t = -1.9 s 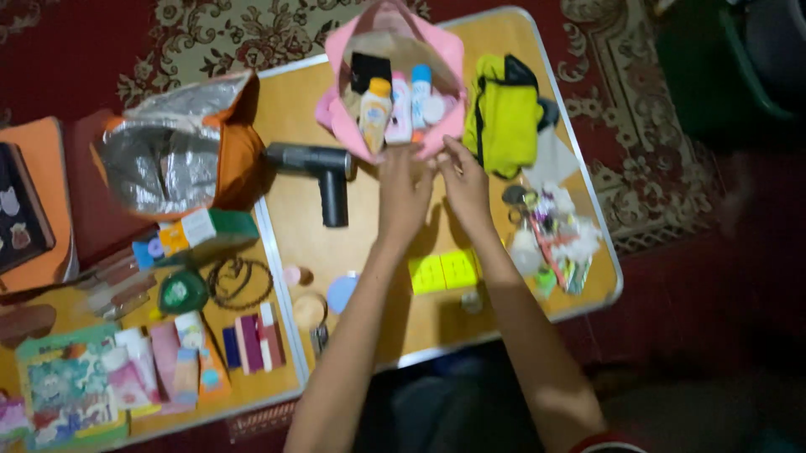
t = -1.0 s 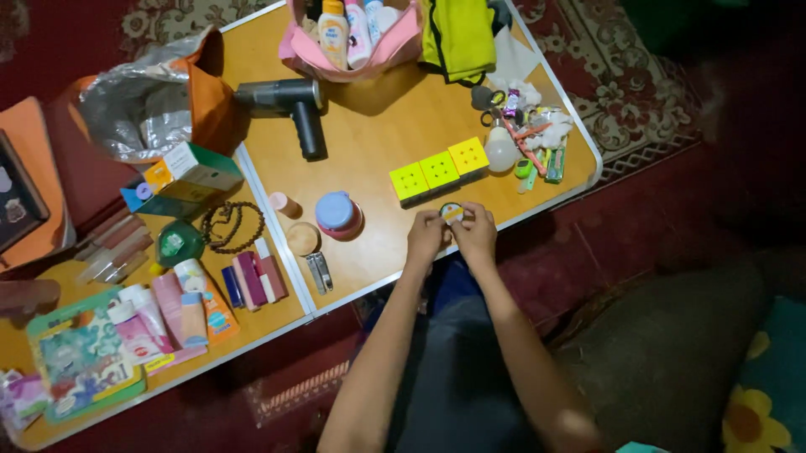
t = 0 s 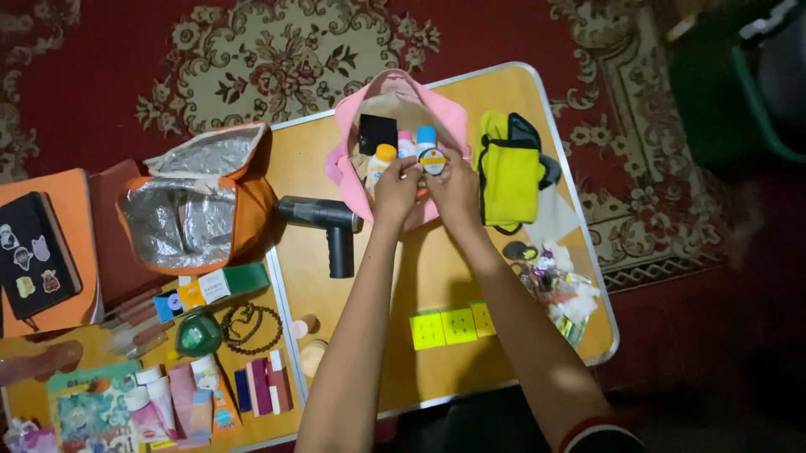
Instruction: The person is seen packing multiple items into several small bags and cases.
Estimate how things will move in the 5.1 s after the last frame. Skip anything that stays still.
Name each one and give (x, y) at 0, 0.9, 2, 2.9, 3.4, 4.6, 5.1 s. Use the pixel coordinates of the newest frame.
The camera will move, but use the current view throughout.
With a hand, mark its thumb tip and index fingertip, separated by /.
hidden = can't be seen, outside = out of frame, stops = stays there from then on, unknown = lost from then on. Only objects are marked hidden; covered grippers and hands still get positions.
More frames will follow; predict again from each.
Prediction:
small round tin with yellow band: (432, 161) (415, 141) stops
round beige compact: (312, 357) (312, 357) (312, 357) (302, 353) (342, 290) (408, 200) (408, 200)
left hand: (418, 166)/(413, 159) (319, 247)/(316, 232) (313, 375)/(309, 361) (296, 354)/(298, 345) (336, 286)/(336, 287) (382, 250)/(377, 236) (346, 316)/(330, 310)
right hand: (425, 175)/(439, 148) (376, 234)/(397, 187) (334, 381)/(340, 355) (313, 359)/(324, 338) (358, 287)/(365, 269) (393, 250)/(400, 222) (375, 314)/(395, 292)

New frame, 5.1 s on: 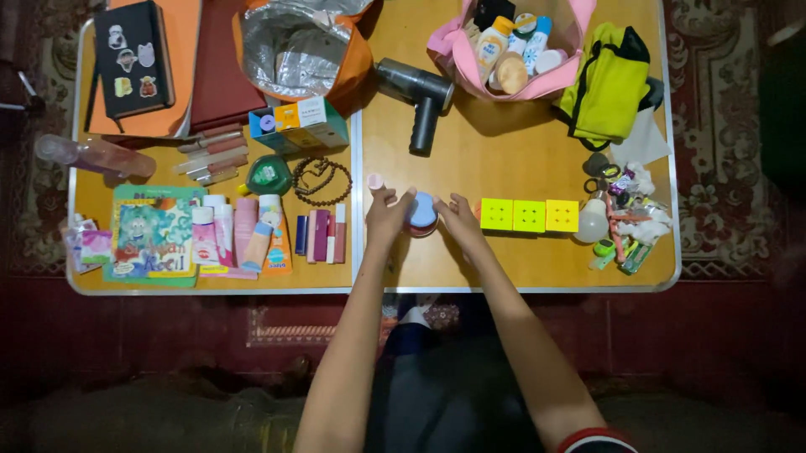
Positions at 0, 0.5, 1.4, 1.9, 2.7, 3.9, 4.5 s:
pink jar with blue lid: (421, 213) (427, 200) (536, 53) (529, 55) (532, 30) stops
beige powder puff with pink ribbon: (382, 217) (382, 217) (382, 217) (382, 217) hidden (399, 190) (521, 79)
left hand: (412, 190)/(390, 192) (425, 185)/(424, 191) (534, 49)/(503, 61) (533, 43)/(503, 68) (437, 74)/(441, 83) (391, 191)/(386, 186) (508, 92)/(500, 92)
right hand: (436, 198)/(452, 194) (434, 188)/(426, 192) (543, 48)/(525, 52) (535, 50)/(523, 64) (464, 93)/(500, 68) (410, 192)/(411, 184) (530, 97)/(522, 94)

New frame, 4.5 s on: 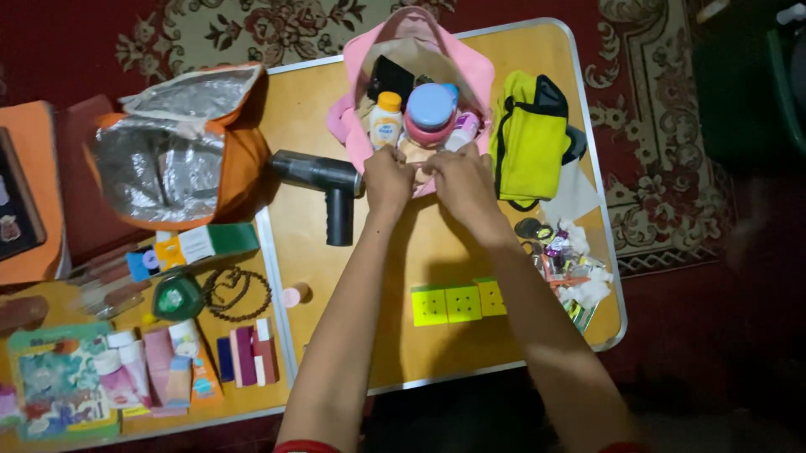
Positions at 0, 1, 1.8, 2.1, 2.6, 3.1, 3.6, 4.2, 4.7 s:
metal nail clippers: hidden hidden (310, 329) (313, 328) (374, 222) (451, 114) hidden hidden (456, 88)
pink zippered toiletry bag: (416, 101) (416, 101) (416, 101) (416, 101) (416, 101) (406, 121) (408, 128) (413, 114) (411, 112)
left hand: (413, 164)/(405, 163) (324, 260)/(319, 244) (306, 325)/(303, 322) (308, 323)/(302, 322) (366, 217)/(359, 207) (449, 113)/(439, 107) (444, 91)/(432, 87) (449, 94)/(439, 71) (489, 128)/(478, 122)
right hand: (433, 173)/(425, 169) (351, 271)/(352, 254) (314, 321)/(317, 315) (312, 318)/(316, 313) (382, 211)/(378, 202) (469, 130)/(470, 125) (481, 121)/(475, 114) (496, 143)/(496, 126) (494, 138)/(493, 118)

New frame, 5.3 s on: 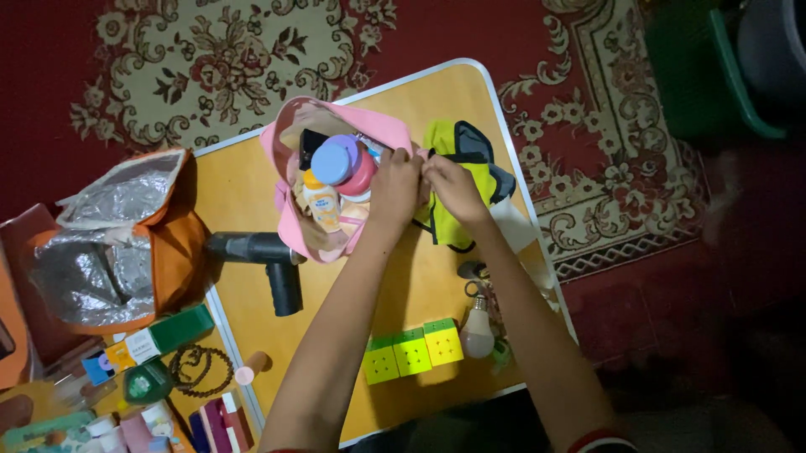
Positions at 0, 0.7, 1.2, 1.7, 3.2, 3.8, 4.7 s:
pink zippered toiletry bag: (340, 176) (348, 168) (353, 167) (340, 179) (349, 198) (331, 199) (348, 198)
left hand: (424, 177)/(420, 157) (385, 154)/(378, 161) (367, 154)/(361, 165) (341, 173)/(337, 176) (315, 208)/(312, 207) (258, 209)/(259, 217) (218, 322)/(198, 301)
right hand: (428, 168)/(425, 178) (423, 171)/(421, 164) (391, 172)/(386, 150) (378, 180)/(376, 170) (331, 213)/(327, 197) (323, 203)/(325, 198) (261, 317)/(264, 282)

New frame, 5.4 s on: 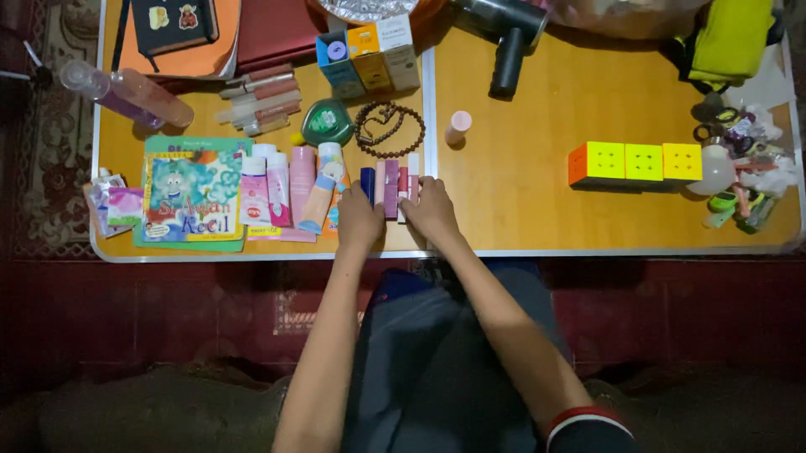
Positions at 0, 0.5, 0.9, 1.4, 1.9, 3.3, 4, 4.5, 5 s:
bunch of lipsticks: (390, 189) (397, 186) (397, 191) (399, 193) (398, 191) (393, 165) (374, 24) (392, 39) (390, 34)
left hand: (382, 204)/(358, 183) (389, 204)/(364, 192) (391, 200)/(366, 195) (397, 198)/(392, 202) (400, 192)/(398, 197) (398, 173)/(401, 169) (363, 27)/(376, 35) (384, 39)/(375, 44) (376, 49)/(354, 29)
right hand: (399, 200)/(418, 181) (410, 199)/(428, 182) (413, 194)/(430, 186) (415, 194)/(429, 185) (416, 192)/(425, 190) (419, 172)/(416, 171) (384, 41)/(392, 38) (402, 62)/(406, 55) (411, 61)/(430, 59)

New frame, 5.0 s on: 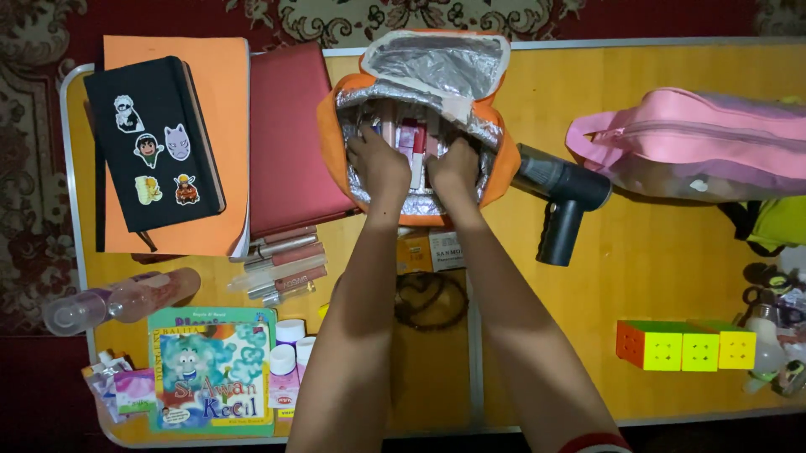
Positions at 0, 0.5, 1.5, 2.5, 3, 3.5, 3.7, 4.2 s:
bunch of lipsticks: (409, 145) (401, 151) (380, 162) stops
bunch of cosmetic tubes: (288, 365) (288, 365) (288, 365) (315, 361) (325, 347) (338, 342) (342, 346) (342, 353)
left hand: (389, 153)/(362, 126) (395, 174)/(377, 148) (352, 242)/(338, 208) (312, 341)/(252, 318) (309, 336)/(264, 309) (328, 329)/(287, 312) (335, 334)/(313, 318) (357, 343)/(315, 322)
right hand: (428, 157)/(451, 152) (413, 171)/(434, 148) (385, 218)/(393, 190) (350, 341)/(395, 306) (359, 329)/(403, 292) (365, 335)/(402, 297) (370, 338)/(409, 296) (371, 334)/(407, 312)

